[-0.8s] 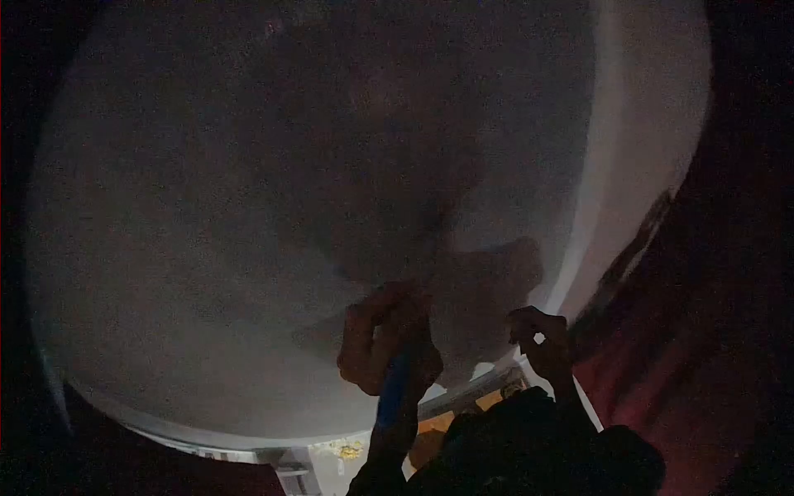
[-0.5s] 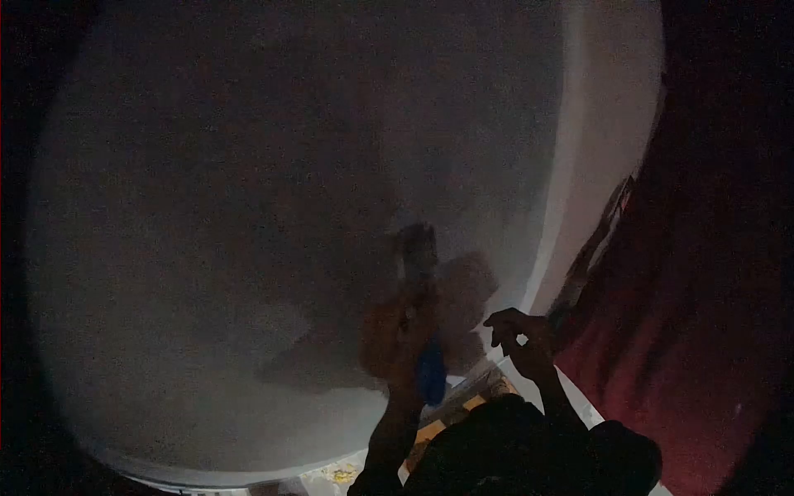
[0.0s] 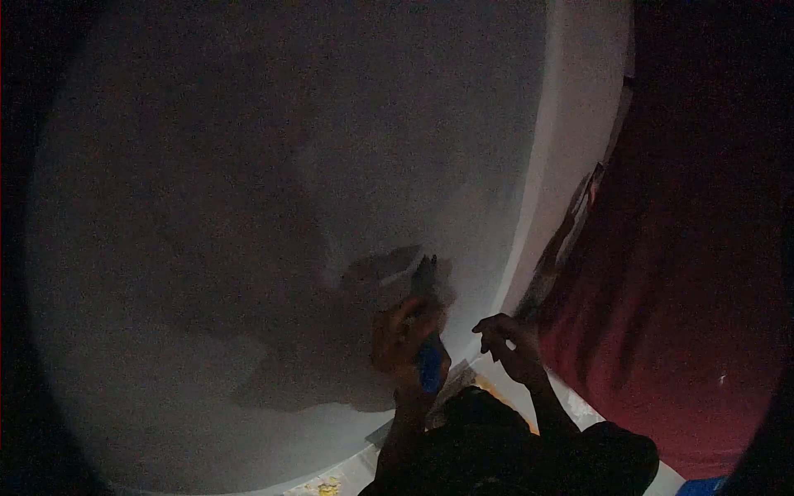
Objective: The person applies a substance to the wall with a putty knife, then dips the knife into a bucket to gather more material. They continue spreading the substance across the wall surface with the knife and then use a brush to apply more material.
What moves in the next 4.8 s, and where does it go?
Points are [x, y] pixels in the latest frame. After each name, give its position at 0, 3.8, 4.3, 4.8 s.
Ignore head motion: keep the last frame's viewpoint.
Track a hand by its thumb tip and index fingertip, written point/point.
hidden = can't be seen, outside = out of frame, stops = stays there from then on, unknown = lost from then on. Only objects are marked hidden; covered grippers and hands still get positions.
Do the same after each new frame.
right hand: [486, 334]/[476, 331] [430, 380]/[424, 378] [431, 377]/[426, 376] [424, 391]/[424, 373]

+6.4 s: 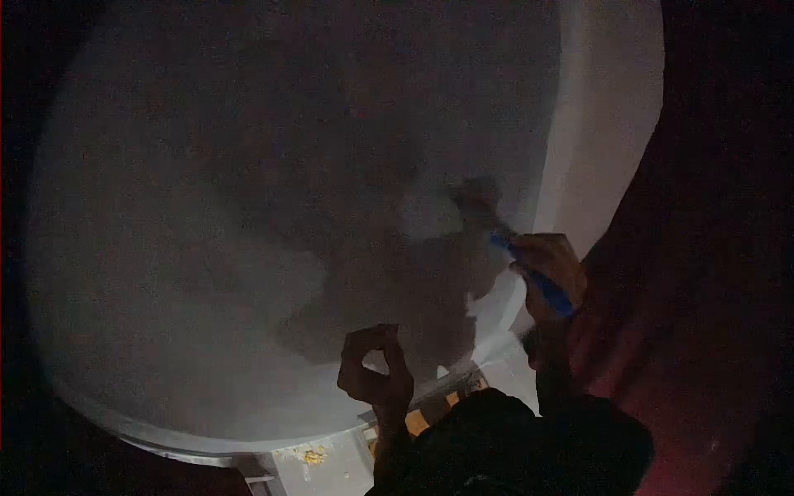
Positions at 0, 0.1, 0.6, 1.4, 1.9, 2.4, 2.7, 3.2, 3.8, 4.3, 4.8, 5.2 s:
paintbrush with blue handle: [505, 243] [540, 180] [514, 156] [484, 135] [454, 192] [397, 229] [556, 173] [436, 311] [470, 249] [442, 277] [416, 226] [429, 324]
left hand: [387, 334]/[388, 333] [394, 308]/[395, 307] [428, 250]/[417, 249] [372, 146]/[327, 187] [303, 259]/[275, 289] [342, 288]/[317, 306] [389, 310]/[366, 326] [421, 346]/[402, 355] [396, 411]/[379, 418] [352, 403]/[342, 411] [356, 405]/[345, 412] [332, 415]/[320, 421]
right hand: [511, 263]/[522, 251] [552, 209]/[565, 198] [518, 186]/[518, 161] [540, 153]/[539, 133] [468, 219]/[475, 197] [437, 261]/[443, 227] [507, 204]/[518, 182] [440, 334]/[440, 322] [483, 270]/[486, 250] [458, 302]/[442, 289] [431, 252]/[422, 228] [439, 345]/[431, 337]

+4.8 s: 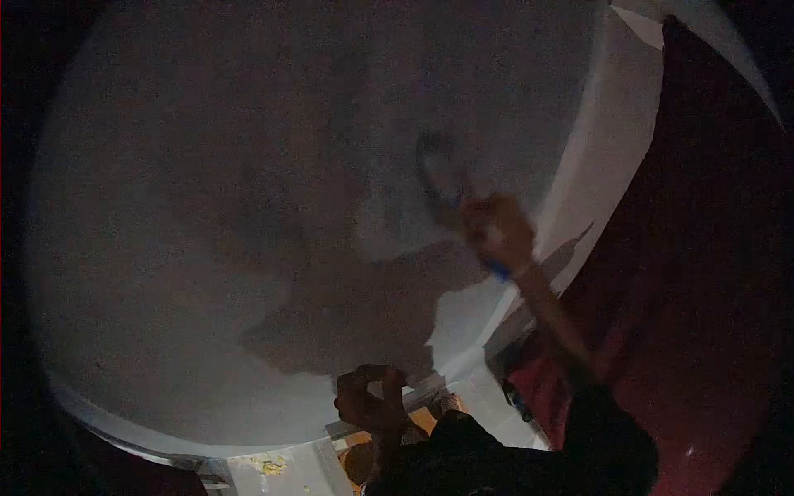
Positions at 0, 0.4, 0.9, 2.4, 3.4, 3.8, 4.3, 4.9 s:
paintbrush with blue handle: [459, 202] [432, 313] [456, 83] [381, 289] [289, 253] [234, 139] [255, 207] [339, 325]
left hand: [388, 364]/[375, 372] [366, 371]/[354, 377] [355, 368]/[341, 376] [305, 379]/[295, 387] [315, 381]/[306, 388] [302, 384]/[293, 391] [301, 381]/[293, 390] [276, 399]/[270, 408]
right hand: [467, 226]/[466, 203] [440, 333]/[432, 325] [462, 118]/[463, 97] [390, 315]/[380, 310] [315, 281]/[292, 272] [250, 179]/[232, 143] [298, 220]/[282, 201] [356, 333]/[337, 324]

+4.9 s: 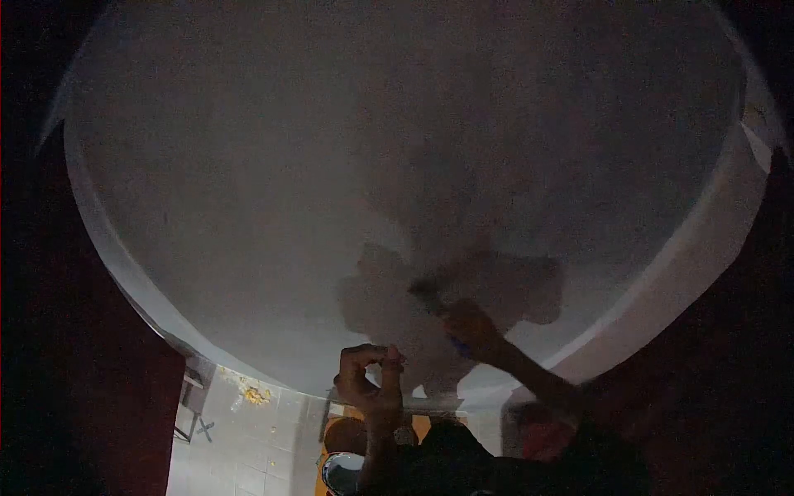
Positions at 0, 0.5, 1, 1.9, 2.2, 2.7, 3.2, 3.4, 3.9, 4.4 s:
paintbrush with blue handle: [443, 312] [509, 164] [490, 347] [568, 327] [581, 308] [591, 292] [580, 287] [569, 291] [558, 323] [570, 331]
left hand: [392, 348]/[381, 354] [418, 350]/[408, 355] [466, 341]/[465, 337] [567, 329]/[564, 332] [585, 298]/[580, 304] [597, 283]/[588, 286] [588, 287]/[577, 287] [580, 287]/[577, 289] [548, 326]/[550, 331] [574, 323]/[574, 335]
right hand: [452, 326]/[442, 311] [499, 210]/[498, 187] [490, 363]/[494, 347] [579, 340]/[576, 339] [581, 323]/[585, 323] [582, 319]/[586, 308] [582, 328]/[578, 325] [562, 338]/[562, 330] [564, 355]/[564, 338] [564, 367]/[566, 349]

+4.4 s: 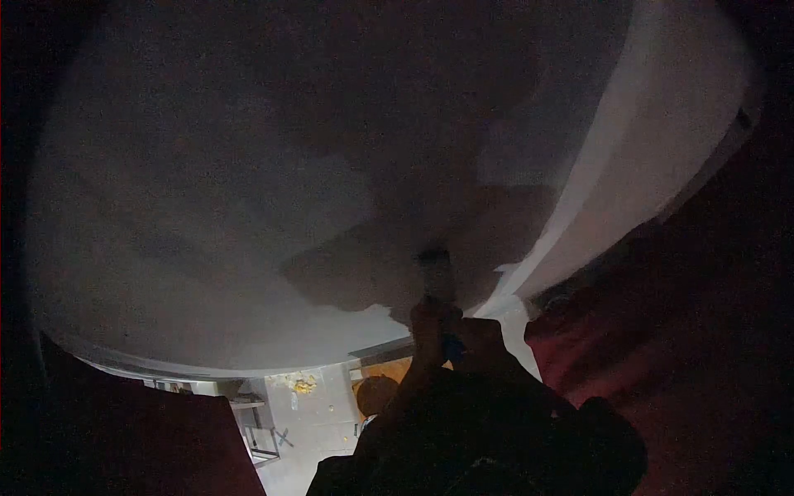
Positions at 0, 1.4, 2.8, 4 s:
paintbrush with blue handle: [442, 304] [440, 272] [454, 227] [490, 222]
left hand: [440, 297]/[446, 309] [440, 273]/[445, 281] [462, 235]/[460, 246] [484, 197]/[493, 215]
right hand: [445, 349]/[447, 324] [432, 319]/[431, 289] [465, 274]/[465, 254] [488, 260]/[485, 235]

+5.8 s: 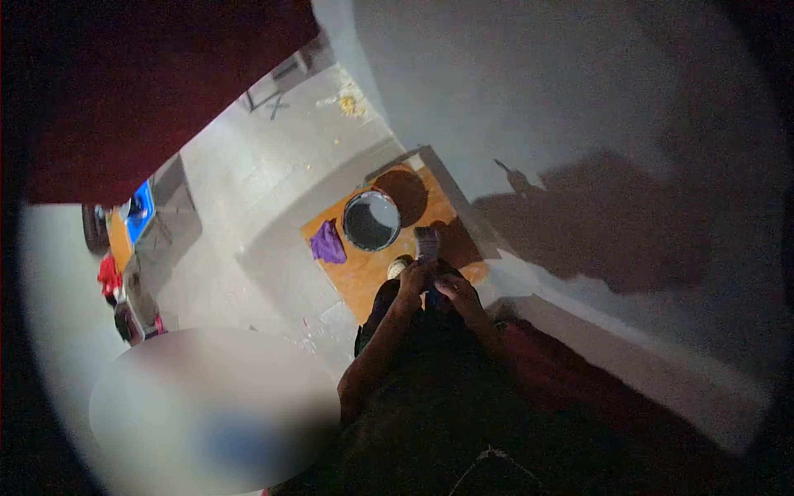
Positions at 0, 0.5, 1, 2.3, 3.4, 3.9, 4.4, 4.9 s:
paintbrush with blue handle: [428, 262] [395, 242] [383, 231] [384, 226] [367, 224] [371, 227] [374, 232] [378, 219]
left hand: [432, 270]/[429, 267] [399, 243]/[401, 247] [378, 239]/[378, 242] [361, 239]/[361, 239] [365, 240]/[366, 240] [367, 240]/[367, 238] [372, 242]/[371, 240] [351, 258]/[355, 257]
right hand: [440, 281]/[437, 280] [399, 254]/[399, 254] [384, 234]/[388, 232] [380, 231]/[385, 224] [368, 224]/[371, 223] [371, 228]/[376, 229] [372, 233]/[377, 234] [384, 221]/[383, 230]

